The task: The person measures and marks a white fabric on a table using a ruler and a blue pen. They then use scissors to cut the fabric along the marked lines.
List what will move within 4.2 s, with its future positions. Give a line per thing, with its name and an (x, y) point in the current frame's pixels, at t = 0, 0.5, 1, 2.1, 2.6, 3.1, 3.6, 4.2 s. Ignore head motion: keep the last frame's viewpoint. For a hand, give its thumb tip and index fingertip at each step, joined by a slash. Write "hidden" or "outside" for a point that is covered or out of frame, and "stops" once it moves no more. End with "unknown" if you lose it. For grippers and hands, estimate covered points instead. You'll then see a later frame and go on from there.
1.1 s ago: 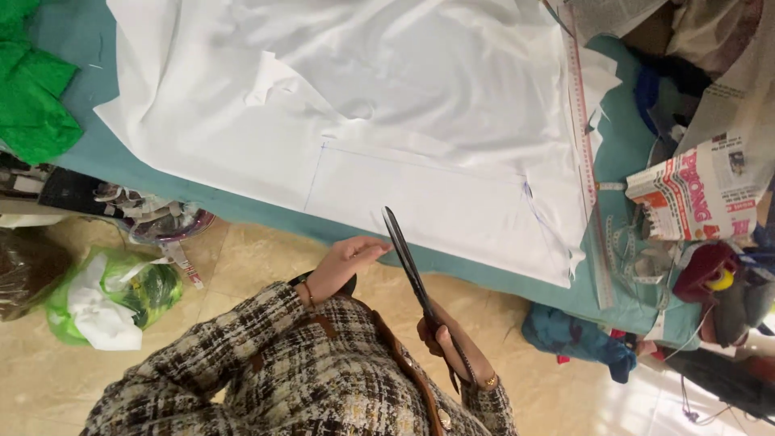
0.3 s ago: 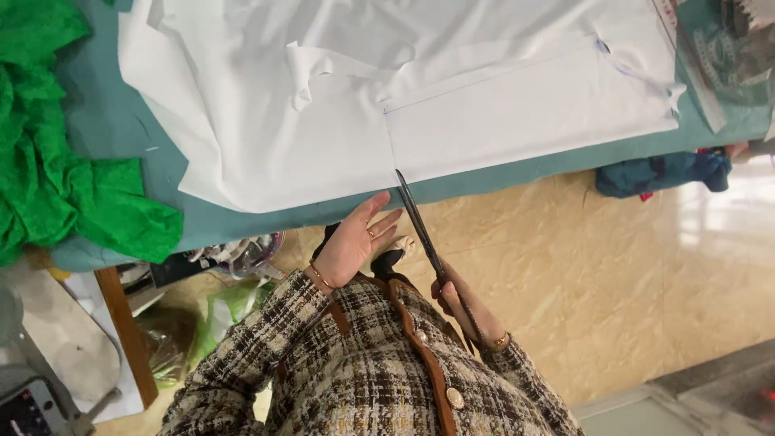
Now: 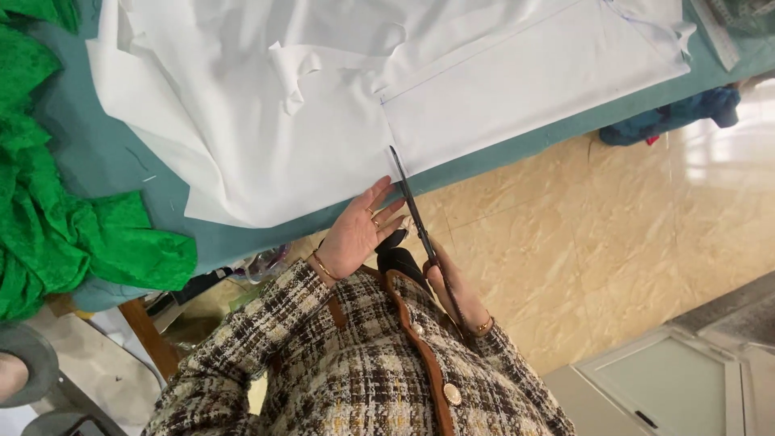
large black tailor's scissors: (423, 234) (417, 226) (414, 219) (399, 182) (398, 174) (546, 138) (705, 1) outside
left hand: (371, 191)/(390, 178) (371, 187)/(389, 180) (366, 186)/(387, 179) (360, 182)/(383, 175) (358, 179)/(383, 177) (435, 162)/(439, 147) (523, 86)/(511, 49) (493, 54)/(491, 40)
right hand: (432, 266)/(425, 238) (423, 258)/(420, 232) (420, 242)/(405, 234) (404, 207)/(394, 217) (401, 201)/(397, 216) (534, 161)/(526, 163) (693, 26)/(697, 16) outside

